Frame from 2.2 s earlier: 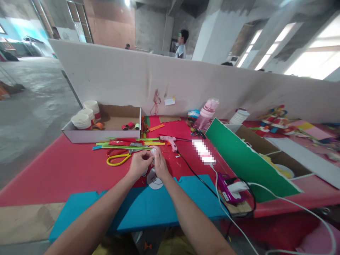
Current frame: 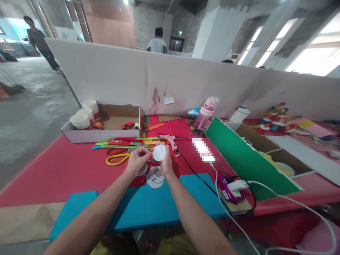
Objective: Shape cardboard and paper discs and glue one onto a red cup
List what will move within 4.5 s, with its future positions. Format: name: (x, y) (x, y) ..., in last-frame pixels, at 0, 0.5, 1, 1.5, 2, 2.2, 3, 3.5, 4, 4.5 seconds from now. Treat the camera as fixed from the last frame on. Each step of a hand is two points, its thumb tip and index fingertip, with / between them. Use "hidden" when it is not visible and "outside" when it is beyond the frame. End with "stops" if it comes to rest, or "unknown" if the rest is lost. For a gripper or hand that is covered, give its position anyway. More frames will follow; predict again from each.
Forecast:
white cardboard disc with pen marks: (159, 153) (158, 152) (154, 152) (155, 154) (152, 151) (153, 151) (157, 152) (155, 153) (155, 154) (153, 152)
left hand: (152, 153)/(150, 154) (150, 154)/(153, 151) (155, 155)/(153, 156) (156, 156)/(154, 157) (154, 157)/(153, 160) (154, 156)/(154, 158) stops
right hand: (167, 145)/(155, 146) (166, 146)/(156, 144) (155, 150)/(150, 146) (158, 149)/(153, 148) (156, 151)/(151, 149) (158, 149)/(152, 148) (160, 148)/(154, 147) (158, 149)/(153, 149) stops

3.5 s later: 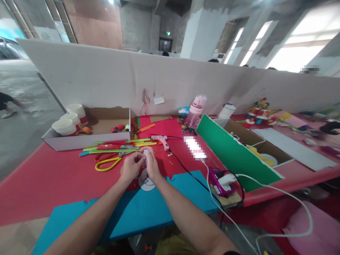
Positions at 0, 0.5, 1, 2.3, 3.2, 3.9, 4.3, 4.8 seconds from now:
white cardboard disc with pen marks: (146, 155) (145, 156) (143, 154) (150, 156) (148, 177) stops
white and brown cardboard disc: hidden hidden hidden hidden (132, 172) (137, 156) (144, 147) (133, 152)
brown cardboard disc: (132, 173) (132, 173) (132, 173) (132, 173) (128, 171) (133, 159) (126, 167) (127, 173)
left hand: (145, 158)/(145, 159) (143, 156)/(144, 157) (144, 158)/(145, 158) (138, 154)/(140, 155) (127, 176)/(132, 165) (131, 157)/(130, 157) (127, 159)/(126, 162) (130, 151)/(130, 152)
right hand: (148, 151)/(143, 152) (148, 151)/(142, 151) (147, 152)/(142, 152) (156, 146)/(150, 147) (146, 171)/(146, 164) (141, 152)/(140, 159) (149, 148)/(147, 151) (136, 158)/(137, 151)

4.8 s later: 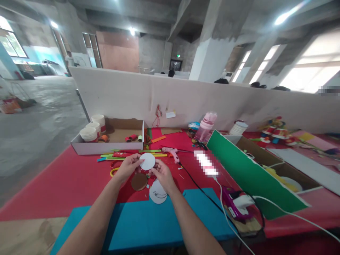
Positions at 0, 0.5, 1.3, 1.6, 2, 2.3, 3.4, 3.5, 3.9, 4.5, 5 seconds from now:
white and brown cardboard disc: (147, 161) (149, 172) (154, 168) (154, 170) (153, 171) (154, 169) (156, 169) (156, 169) (155, 172) (156, 170) (162, 165)
left hand: (145, 160)/(145, 161) (149, 164)/(150, 162) (153, 167)/(157, 164) (155, 166)/(155, 168) (155, 166)/(154, 169) (153, 165)/(156, 162) (155, 167)/(158, 162) (156, 167)/(159, 163) (155, 167)/(155, 170) (155, 168)/(155, 170) (159, 171)/(159, 174)
right hand: (150, 168)/(151, 161) (151, 166)/(149, 168) (160, 162)/(157, 167) (159, 163)/(157, 169) (159, 163)/(156, 170) (161, 162)/(158, 169) (162, 162)/(159, 168) (163, 162)/(160, 168) (160, 163)/(158, 170) (161, 163)/(157, 169) (170, 159)/(167, 165)

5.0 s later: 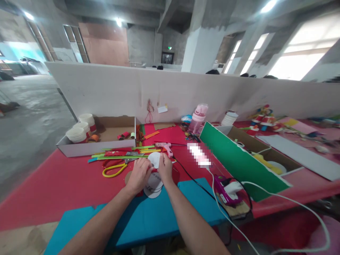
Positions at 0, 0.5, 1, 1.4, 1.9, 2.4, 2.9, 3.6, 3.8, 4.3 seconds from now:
white and brown cardboard disc: (155, 161) (149, 162) (142, 162) (143, 162) (140, 159) (142, 163) (136, 169) (138, 164) stops
left hand: (152, 167)/(152, 170) (142, 158)/(144, 159) (141, 157)/(142, 158) (142, 157)/(145, 159) (138, 155)/(142, 156) (143, 160)/(144, 160) (140, 168)/(139, 171) (143, 164)/(143, 162) stops
right hand: (162, 154)/(159, 160) (156, 155)/(154, 160) (148, 162)/(150, 167) (151, 158)/(153, 167) (153, 157)/(151, 163) (149, 159)/(150, 167) (145, 165)/(149, 174) (146, 165)/(145, 169) (147, 165)/(146, 169) (150, 163)/(148, 166)

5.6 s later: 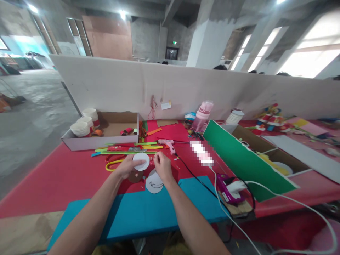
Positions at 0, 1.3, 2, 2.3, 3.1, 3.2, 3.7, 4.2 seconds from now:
white and brown cardboard disc: (141, 161) (144, 160) (147, 158) (150, 153) (151, 153) (150, 154) (146, 156) (149, 153)
left hand: (147, 161)/(147, 161) (147, 159)/(148, 155) (141, 160)/(149, 156) (142, 152)/(144, 155) (144, 154)/(145, 161) (146, 155)/(143, 161) (143, 161)/(145, 160) (145, 157)/(143, 157)
right hand: (156, 157)/(153, 158) (149, 158)/(154, 165) (152, 154)/(149, 158) (152, 155)/(152, 156) (154, 153)/(152, 153) (152, 154)/(152, 155) (148, 158)/(151, 164) (152, 154)/(153, 158)

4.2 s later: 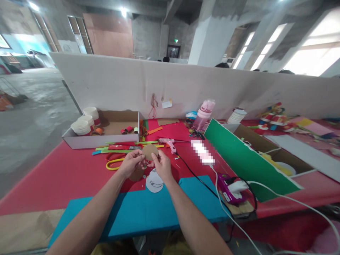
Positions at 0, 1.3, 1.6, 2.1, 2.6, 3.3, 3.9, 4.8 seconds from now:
white and brown cardboard disc: (150, 152) (148, 162) (149, 164) (150, 163) (149, 164) (147, 168) (148, 161) (149, 159)
left hand: (146, 156)/(144, 156) (149, 159)/(149, 160) (150, 160)/(148, 162) (151, 159)/(149, 161) (151, 161)/(149, 164) (149, 164)/(147, 165) (148, 158)/(147, 160) (149, 160)/(146, 160)
right hand: (153, 153)/(153, 157) (151, 155)/(152, 160) (153, 155)/(153, 161) (156, 152)/(153, 159) (152, 155)/(156, 165) (150, 160)/(152, 166) (163, 150)/(160, 155) (163, 150)/(164, 158)

